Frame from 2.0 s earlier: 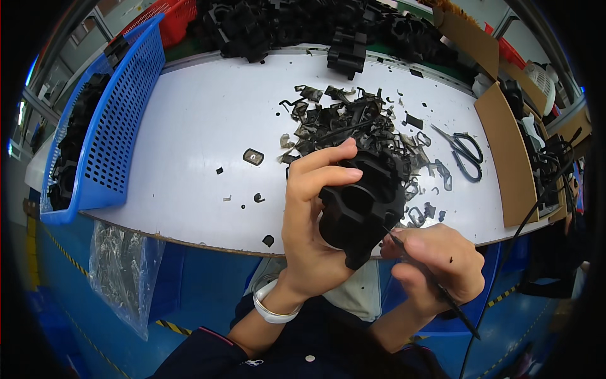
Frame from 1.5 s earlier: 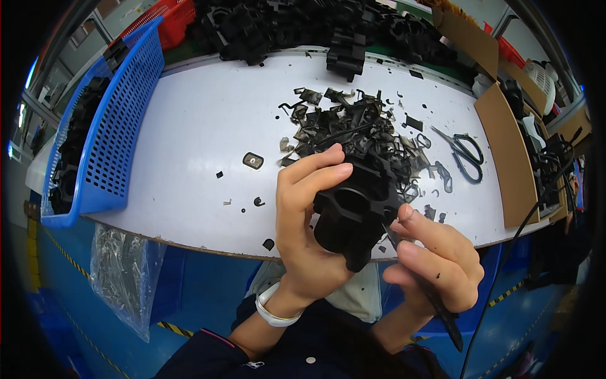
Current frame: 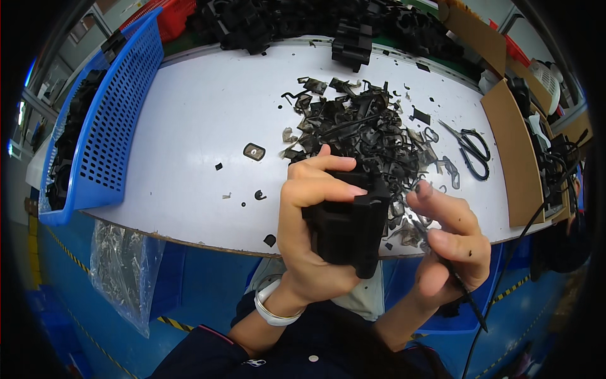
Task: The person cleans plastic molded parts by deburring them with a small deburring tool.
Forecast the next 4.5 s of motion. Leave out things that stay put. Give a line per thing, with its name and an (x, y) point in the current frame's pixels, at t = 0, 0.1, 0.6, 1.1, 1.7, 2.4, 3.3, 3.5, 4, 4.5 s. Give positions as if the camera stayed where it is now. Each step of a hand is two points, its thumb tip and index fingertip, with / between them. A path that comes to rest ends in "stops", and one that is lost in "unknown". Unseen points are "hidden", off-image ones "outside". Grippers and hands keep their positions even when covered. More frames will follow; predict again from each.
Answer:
black molded part with two round holes: (348, 220) (347, 219) (354, 226) (373, 225) (372, 222) (369, 222) (357, 212) (348, 208) (332, 223) (325, 227)
black tape-wrapped deburring knife: (452, 272) (447, 279) (426, 281) (443, 279) (442, 281) (430, 277) (479, 271) (463, 268) (463, 270) (475, 280)
left hand: (381, 226)/(342, 191) (384, 231)/(348, 195) (373, 226)/(365, 201) (381, 245)/(379, 200) (384, 250)/(381, 198) (385, 250)/(372, 212) (380, 278)/(349, 192) (371, 286)/(323, 149) (345, 261)/(316, 143) (279, 249)/(316, 122)
right hand: (427, 303)/(435, 230) (403, 298)/(418, 235) (381, 296)/(399, 241) (401, 292)/(415, 233) (408, 299)/(414, 236) (389, 300)/(415, 221) (478, 210)/(461, 192) (435, 201)/(447, 186) (481, 222)/(443, 175) (461, 200)/(455, 188)

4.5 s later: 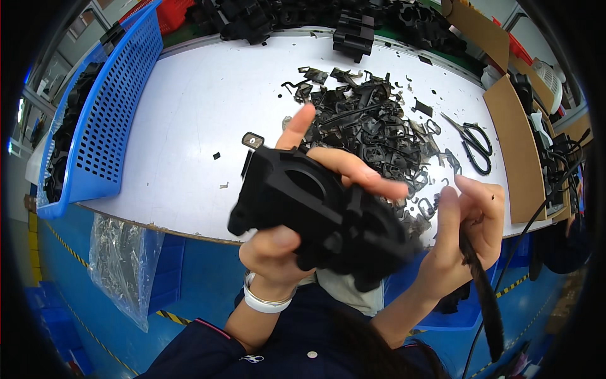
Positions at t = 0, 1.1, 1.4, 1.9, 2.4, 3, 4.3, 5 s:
black molded part with two round holes: (324, 216) (327, 228) (317, 226) (315, 230) (317, 236) (317, 238) (354, 207) (408, 212)
black tape-wrapped deburring knife: (478, 275) (452, 262) (439, 278) (417, 296) (418, 299) (418, 304) (418, 296) (480, 257)
left hand: (275, 237)/(315, 109) (309, 176)/(343, 134) (317, 169)/(335, 122) (311, 198)/(336, 150) (300, 191)/(340, 155) (289, 173)/(346, 155) (307, 186)/(339, 149) (370, 204)/(349, 175)
right hand: (464, 191)/(458, 180) (491, 311)/(442, 182) (399, 319)/(419, 244) (346, 307)/(371, 265) (360, 296)/(372, 271) (356, 286)/(361, 268) (379, 218)/(410, 181) (462, 177)/(463, 171)

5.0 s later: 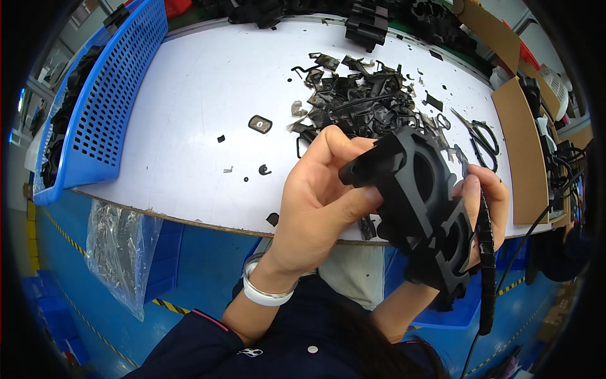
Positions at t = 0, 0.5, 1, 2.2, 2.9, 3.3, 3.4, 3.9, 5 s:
black molded part with two round holes: (421, 204) (415, 202) (416, 206) (415, 207) (418, 207) (370, 153) (363, 144) (385, 190) (313, 157)
black tape-wrapped deburring knife: (486, 254) (492, 263) (498, 260) (484, 273) (511, 279) (515, 239) (515, 236) (472, 253) (384, 256)
left hand: (383, 195)/(361, 164) (381, 195)/(360, 162) (382, 202)/(360, 166) (383, 206)/(364, 166) (384, 205)/(364, 167) (321, 155)/(301, 149) (314, 154)/(292, 149) (373, 246)/(313, 100) (252, 158)/(271, 123)
right hand: (471, 173)/(473, 167) (505, 184)/(474, 171) (501, 185)/(487, 174) (470, 186)/(486, 162) (511, 199)/(514, 174) (500, 180)/(505, 141) (485, 182)/(476, 139) (411, 205)/(425, 184) (386, 198)/(392, 164)

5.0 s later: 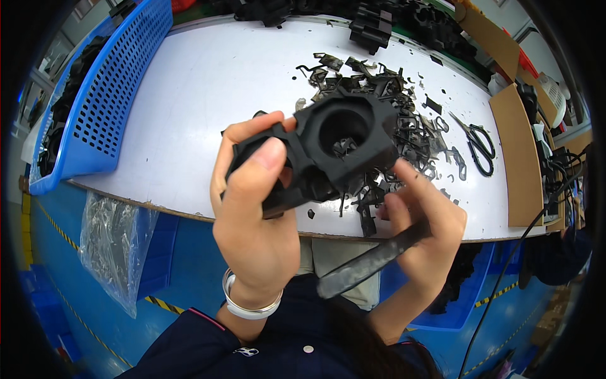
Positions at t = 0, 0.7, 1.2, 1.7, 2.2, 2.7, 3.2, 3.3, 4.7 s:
black molded part with two round holes: (317, 152) (349, 181) (337, 170) (354, 183) (357, 186) (347, 174) (370, 199) (367, 186) (280, 215)
black tape-wrapped deburring knife: (383, 254) (465, 281) (503, 244) (459, 281) (438, 287) (466, 244) (473, 279) (469, 269) (484, 255)
left hand: (257, 150)/(275, 117) (337, 170)/(320, 133) (306, 150)/(301, 118) (348, 169)/(319, 117) (352, 167)/(332, 125) (333, 166)/(304, 117) (346, 217)/(372, 130) (344, 205)/(382, 118) (196, 217)/(284, 105)
right hand: (385, 197)/(393, 162) (383, 209)/(431, 167) (455, 198)/(453, 173) (394, 208)/(437, 176) (399, 205)/(425, 204) (413, 193)/(434, 153) (445, 204)/(420, 172) (443, 191)/(412, 169) (483, 208)/(423, 208)

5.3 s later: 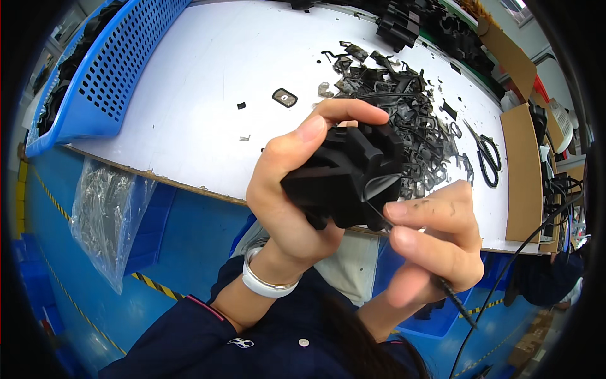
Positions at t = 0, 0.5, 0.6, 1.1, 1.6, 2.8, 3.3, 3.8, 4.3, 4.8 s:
black molded part with two round holes: (346, 175) (348, 176) (344, 176) (352, 179) (354, 179) (353, 177) (357, 182) (356, 176) (369, 184) (368, 186)
black tape-wrapped deburring knife: (426, 265) (415, 275) (406, 276) (483, 268) (434, 267) (414, 282) (484, 254) (455, 263) (450, 294) (480, 259)
left hand: (303, 122)/(375, 117) (305, 122)/(372, 116) (304, 122)/(371, 116) (291, 128)/(348, 110) (326, 192)/(350, 120) (292, 110)/(376, 114) (319, 130)/(370, 114) (333, 141)/(377, 117) (353, 161)/(392, 126) (329, 150)/(384, 122)
right hand: (378, 306)/(403, 228) (359, 279)/(382, 224) (358, 269)/(380, 219) (477, 227)/(487, 188) (397, 225)/(412, 207) (381, 262)/(369, 242) (469, 200)/(478, 176) (421, 214)/(421, 182) (372, 233)/(403, 216) (522, 295)/(486, 210)

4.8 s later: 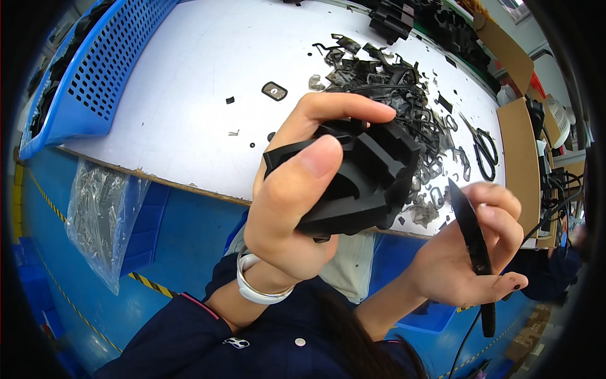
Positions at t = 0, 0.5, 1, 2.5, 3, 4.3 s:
black molded part with two round holes: (355, 178) (351, 172) (345, 169) (361, 171) (364, 177) (365, 178)
black tape-wrapped deburring knife: (477, 254) (456, 269) (422, 259) (427, 262) stops
left hand: (309, 140)/(373, 112) (303, 121)/(361, 106) (280, 131)/(347, 102) (314, 93)/(371, 98) (325, 98)/(381, 106) (318, 100)/(378, 107)
right hand: (521, 291)/(483, 202) (424, 278)/(440, 225) (377, 239)/(401, 199) (388, 219)/(405, 196) (389, 217)/(412, 188) (389, 226)/(415, 177)

